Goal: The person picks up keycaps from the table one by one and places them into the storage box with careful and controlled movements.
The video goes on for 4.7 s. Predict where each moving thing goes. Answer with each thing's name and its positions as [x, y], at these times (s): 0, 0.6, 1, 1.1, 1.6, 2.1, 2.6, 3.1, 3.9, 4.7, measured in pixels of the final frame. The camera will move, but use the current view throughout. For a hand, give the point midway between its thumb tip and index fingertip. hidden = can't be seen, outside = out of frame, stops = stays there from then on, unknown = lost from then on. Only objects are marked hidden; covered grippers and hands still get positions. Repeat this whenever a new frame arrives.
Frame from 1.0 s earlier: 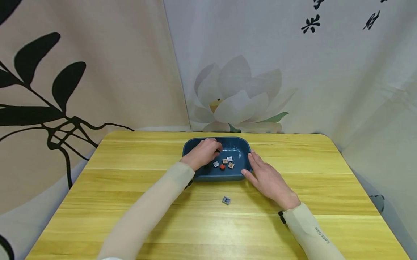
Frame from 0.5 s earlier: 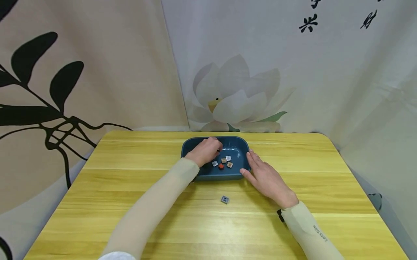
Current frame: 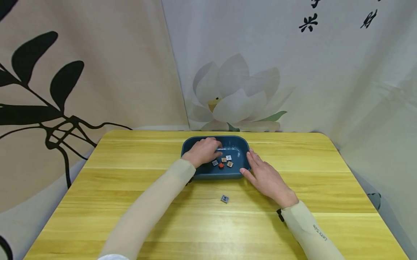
left hand: [218, 151] [214, 150] [218, 161] [220, 163] [229, 184] [234, 205] [232, 211] [229, 209] [220, 205] [216, 199]

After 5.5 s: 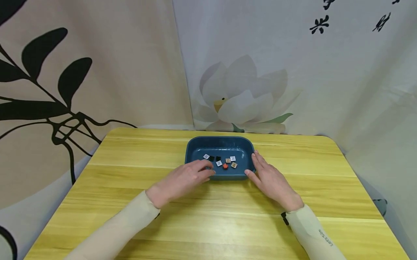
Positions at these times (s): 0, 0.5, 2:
left hand: [208, 178] [200, 169] unknown

